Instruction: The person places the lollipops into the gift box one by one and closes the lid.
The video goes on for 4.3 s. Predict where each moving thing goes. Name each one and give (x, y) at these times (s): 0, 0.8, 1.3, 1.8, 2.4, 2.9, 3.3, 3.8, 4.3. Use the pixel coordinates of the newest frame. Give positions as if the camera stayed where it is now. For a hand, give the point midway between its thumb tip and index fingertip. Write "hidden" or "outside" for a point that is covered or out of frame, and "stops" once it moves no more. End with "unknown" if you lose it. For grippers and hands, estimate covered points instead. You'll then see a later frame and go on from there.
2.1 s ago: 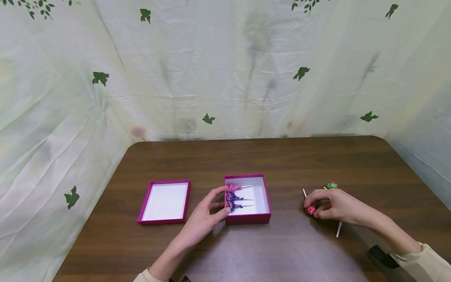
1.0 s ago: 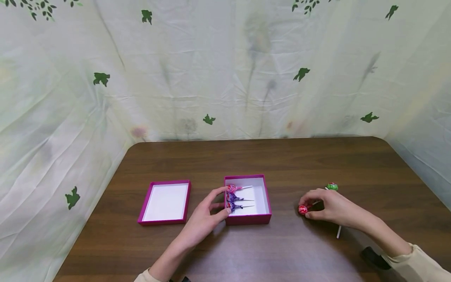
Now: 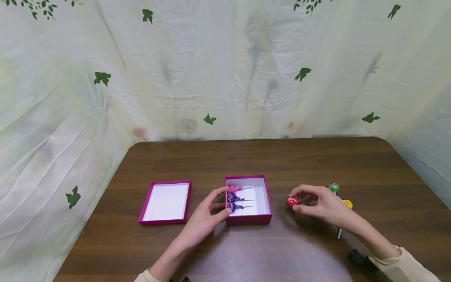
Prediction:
red lollipop: (292, 201) (279, 189) (258, 191) (239, 199) (234, 207) (232, 213) stops
right hand: (285, 204) (272, 191) (251, 192) (233, 202) (229, 209) (229, 213) (229, 213) (230, 212) (226, 210)

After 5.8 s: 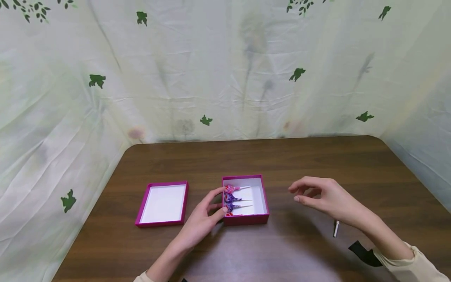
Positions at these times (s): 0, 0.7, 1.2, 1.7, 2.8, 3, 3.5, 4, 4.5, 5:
yellow lollipop: hidden hidden (337, 205) (329, 205) (313, 203) (309, 201) (302, 197) (290, 193) (277, 187) (262, 182)
right hand: (286, 196) (322, 196) (322, 202) (318, 205) (304, 205) (301, 204) (293, 200) (282, 195) (270, 190) (254, 185)

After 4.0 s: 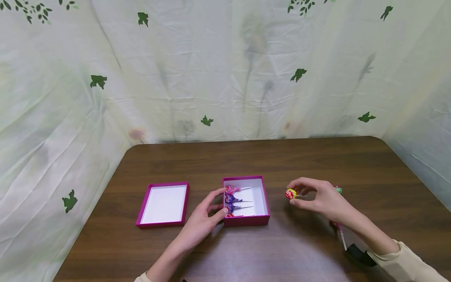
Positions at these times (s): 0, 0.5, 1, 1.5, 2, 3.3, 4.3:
yellow lollipop: (291, 194) (278, 188) (263, 183) (245, 185) (242, 188) (238, 193) (240, 194)
right hand: (283, 196) (271, 191) (255, 186) (238, 186) (235, 190) (230, 195) (233, 189)

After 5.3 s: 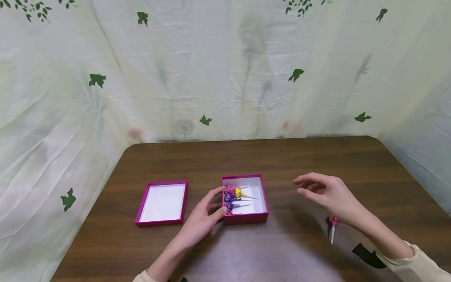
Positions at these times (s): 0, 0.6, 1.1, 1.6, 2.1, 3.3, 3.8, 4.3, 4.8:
green lollipop: (332, 189) (332, 189) (333, 189) (331, 191) (326, 191) (317, 185) (306, 181) (290, 180) (275, 178)
right hand: (289, 188) (317, 188) (324, 188) (322, 191) (320, 191) (307, 186) (297, 183) (283, 183) (268, 181)

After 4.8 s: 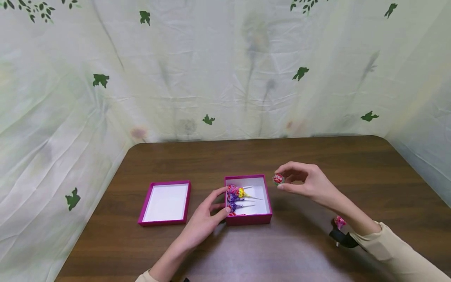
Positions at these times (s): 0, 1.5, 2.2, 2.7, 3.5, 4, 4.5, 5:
green lollipop: (278, 179) (244, 197) (242, 200) stops
right hand: (272, 182) (236, 200) (236, 201) (236, 200) (245, 189) (275, 191) (301, 199) (315, 210)

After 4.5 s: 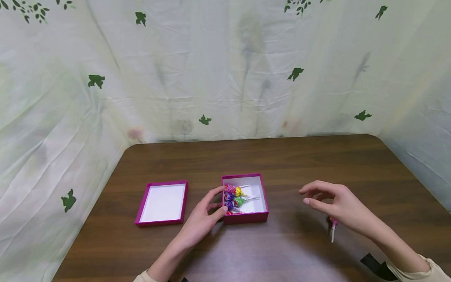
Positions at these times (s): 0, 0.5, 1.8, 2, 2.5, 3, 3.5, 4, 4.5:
pink lollipop: (333, 221) hidden (330, 217) (327, 217) (322, 217) (318, 214) (308, 203) (295, 192) (282, 184)
right hand: (296, 198) (310, 207) (322, 218) (321, 218) (313, 219) (311, 216) (301, 204) (288, 196) (275, 189)

